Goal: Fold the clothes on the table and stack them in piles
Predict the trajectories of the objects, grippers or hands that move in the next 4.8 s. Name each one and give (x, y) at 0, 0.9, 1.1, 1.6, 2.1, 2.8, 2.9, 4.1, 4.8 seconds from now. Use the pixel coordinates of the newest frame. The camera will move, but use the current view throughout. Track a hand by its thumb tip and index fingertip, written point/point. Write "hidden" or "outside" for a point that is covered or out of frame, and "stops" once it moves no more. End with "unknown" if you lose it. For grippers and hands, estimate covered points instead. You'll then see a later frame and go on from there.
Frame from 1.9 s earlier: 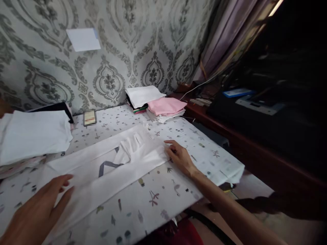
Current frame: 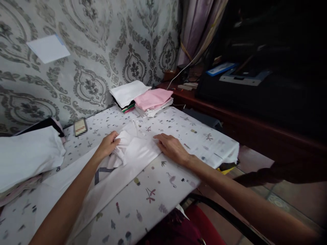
white shirt with striped trim: (110, 171) (105, 177) (106, 177) (103, 174) (111, 173) (112, 173) (112, 173) (108, 173) (107, 175)
left hand: (121, 139)/(118, 140) (97, 162)/(99, 165) (108, 155)/(105, 159) (103, 154)/(105, 153) (128, 142)/(131, 142) (125, 140)/(125, 136) (124, 138)/(121, 137) (120, 134)/(120, 135) (113, 142)/(113, 137)
right hand: (159, 142)/(153, 139) (125, 140)/(122, 140) (123, 141)/(123, 140) (135, 120)/(129, 119) (161, 145)/(162, 148) (164, 145)/(165, 148) (163, 145)/(165, 148) (144, 141)/(141, 143) (116, 146)/(119, 140)

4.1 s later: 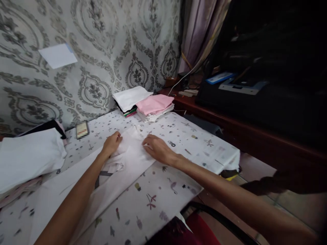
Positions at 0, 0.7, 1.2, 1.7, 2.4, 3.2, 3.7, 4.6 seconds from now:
white shirt with striped trim: (109, 177) (108, 179) (105, 181) (102, 177) (104, 175) (100, 178) (103, 175) (103, 176)
left hand: (121, 138)/(121, 138) (114, 145)/(115, 141) (106, 149)/(109, 145) (64, 201)/(68, 200) (58, 210)/(53, 219) (50, 232)/(50, 221) (59, 225)/(61, 208) (81, 222)/(80, 198)
right hand: (145, 146)/(142, 147) (117, 149)/(120, 144) (115, 157)/(119, 145) (136, 144)/(134, 142) (112, 163)/(109, 157) (100, 179)/(104, 181) (102, 173)/(98, 176) (140, 146)/(136, 142)

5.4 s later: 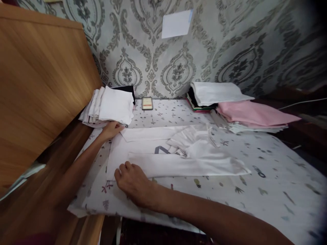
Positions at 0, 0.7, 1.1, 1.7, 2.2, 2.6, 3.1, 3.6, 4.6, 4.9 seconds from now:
white shirt with striped trim: (166, 151) (185, 149) (190, 153) (191, 151) (182, 151) (184, 150) (189, 151) (193, 152) (212, 154) (213, 151)
left hand: (124, 127)/(120, 128) (150, 115)/(149, 114) (169, 127)/(165, 127) (162, 123)/(159, 124) (151, 128)/(151, 128) (149, 127)/(150, 126) (156, 131)/(158, 128) (159, 143)/(156, 132) (227, 148)/(220, 134) (237, 150)/(225, 133)
right hand: (124, 179)/(120, 177) (167, 172)/(168, 168) (189, 173)/(184, 167) (190, 171)/(187, 168) (193, 175)/(192, 163) (153, 175)/(152, 178) (153, 183)/(152, 181) (170, 172)/(163, 166) (239, 132)/(213, 128) (248, 129)/(225, 123)

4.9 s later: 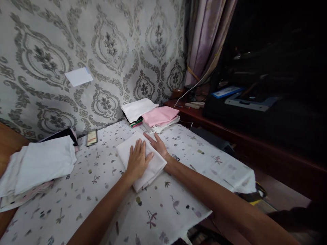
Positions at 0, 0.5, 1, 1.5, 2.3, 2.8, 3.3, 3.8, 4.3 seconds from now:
white shirt with striped trim: (142, 160) (142, 160) (139, 161) (139, 161) (140, 162) (141, 162) (140, 163) (135, 166) (130, 166)
left hand: (151, 152)/(145, 141) (157, 154)/(151, 145) (120, 143)/(122, 142) (121, 145)/(121, 144) (135, 193)/(140, 189) (136, 191)/(137, 181) unknown
right hand: (154, 132)/(142, 133) (144, 141)/(141, 137) (134, 146)/(134, 141) (134, 146)/(134, 140) (134, 150)/(133, 142) (134, 150)/(133, 142) (135, 148)/(134, 142) (134, 201)/(137, 193) (131, 191)/(134, 190)

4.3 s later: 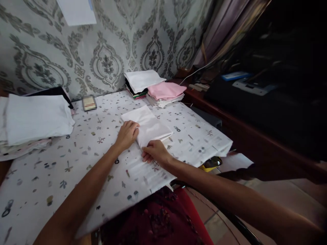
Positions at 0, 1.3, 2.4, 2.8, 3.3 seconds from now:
white shirt with striped trim: (147, 127) (153, 124) (152, 68) (148, 72) (148, 71)
left hand: (138, 129)/(141, 127) (153, 140)/(150, 142) (133, 68)/(127, 58) (132, 79)/(132, 73) (106, 112)/(109, 106)
right hand: (141, 150)/(145, 149) (139, 117)/(136, 113) (163, 66)/(160, 63) (159, 73)/(157, 70) unknown

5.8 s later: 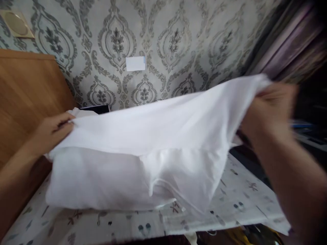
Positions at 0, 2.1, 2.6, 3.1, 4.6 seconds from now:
white T-shirt with small black logo: (148, 150) (126, 167) (123, 174) (129, 176) (125, 162)
right hand: (217, 96)/(206, 107) (192, 174)/(194, 176) (207, 187)/(205, 182) (212, 213)/(213, 224) (202, 164)/(198, 154)

